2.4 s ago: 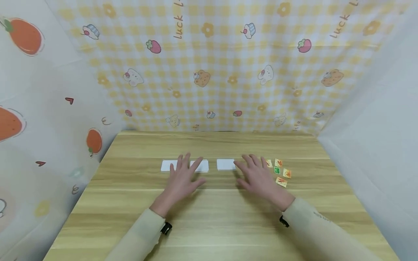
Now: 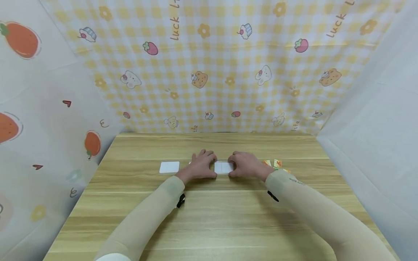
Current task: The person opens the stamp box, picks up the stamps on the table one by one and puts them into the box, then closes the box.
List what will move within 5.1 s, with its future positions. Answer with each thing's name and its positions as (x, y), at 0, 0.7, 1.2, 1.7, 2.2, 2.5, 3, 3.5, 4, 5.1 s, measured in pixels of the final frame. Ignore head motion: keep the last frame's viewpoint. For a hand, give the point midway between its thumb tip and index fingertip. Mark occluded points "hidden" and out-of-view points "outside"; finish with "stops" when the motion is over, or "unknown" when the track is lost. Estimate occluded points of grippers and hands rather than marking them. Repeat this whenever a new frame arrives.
clear plastic box lid: (224, 167) (224, 168) (224, 166) (225, 160) (223, 155) (223, 151) (222, 149) (223, 151) stops
right hand: (226, 170) (227, 171) (229, 168) (228, 161) (226, 155) (226, 151) (224, 149) (225, 152) stops

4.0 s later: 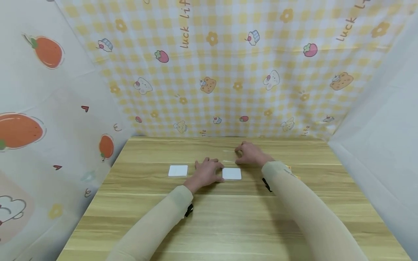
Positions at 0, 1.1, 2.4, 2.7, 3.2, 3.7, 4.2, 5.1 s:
left hand: (222, 175) (223, 175) (223, 173) (218, 170) (207, 169) (199, 170) (197, 173) (197, 177)
right hand: (233, 157) (234, 157) (235, 156) (236, 153) (228, 154) (215, 166) (207, 174) (206, 175)

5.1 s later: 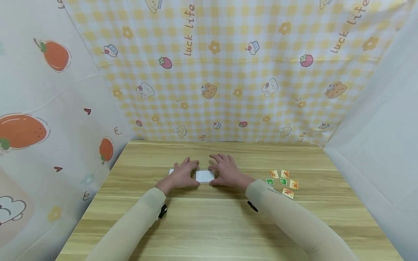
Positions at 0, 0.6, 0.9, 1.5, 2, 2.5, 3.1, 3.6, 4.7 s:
clear plastic box lid: (205, 175) (206, 175) (205, 175) (205, 174) (207, 169) (206, 159) stops
left hand: (197, 180) (197, 180) (196, 179) (195, 178) (196, 179) (196, 178) (196, 178) (196, 178) (189, 174)
right hand: (206, 178) (206, 178) (206, 178) (208, 176) (211, 168) (210, 157) (210, 160) (209, 159) (200, 163)

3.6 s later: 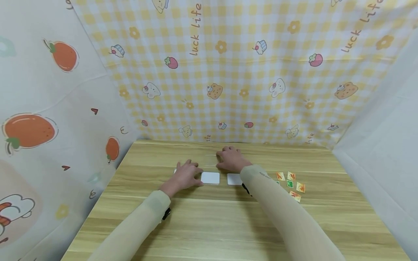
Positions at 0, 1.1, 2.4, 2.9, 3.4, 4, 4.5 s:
clear plastic box lid: hidden hidden (183, 174) (183, 173) (187, 172) (189, 168) (189, 163)
left hand: (201, 179) (194, 175) (179, 175) (178, 176) (176, 177) stops
right hand: (214, 160) (205, 163) (186, 175) (187, 176) (190, 176) (193, 171) (194, 163)

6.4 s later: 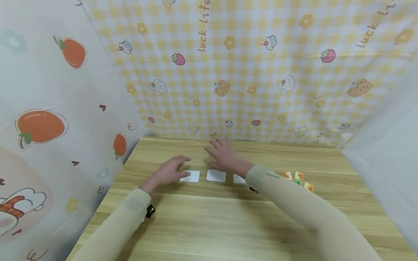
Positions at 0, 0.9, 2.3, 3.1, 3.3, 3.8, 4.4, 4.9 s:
green postage stamp: (283, 183) (283, 183) (283, 183) (284, 187) (281, 188) (271, 184) (257, 177) (251, 176)
left hand: (187, 167) (238, 177) (236, 178) stops
right hand: (204, 157) (275, 178) (284, 187) (284, 188) (283, 188) (270, 182) (255, 176) (248, 176)

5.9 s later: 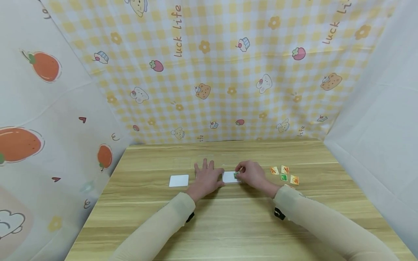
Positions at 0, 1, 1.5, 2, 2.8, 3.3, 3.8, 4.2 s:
green postage stamp: (284, 177) (284, 177) (284, 177) (283, 177) (282, 175) (282, 174) (282, 173) (277, 171)
right hand: (234, 175) (256, 168) (274, 169) (281, 177) (279, 177) (279, 176) (279, 173) (274, 171)

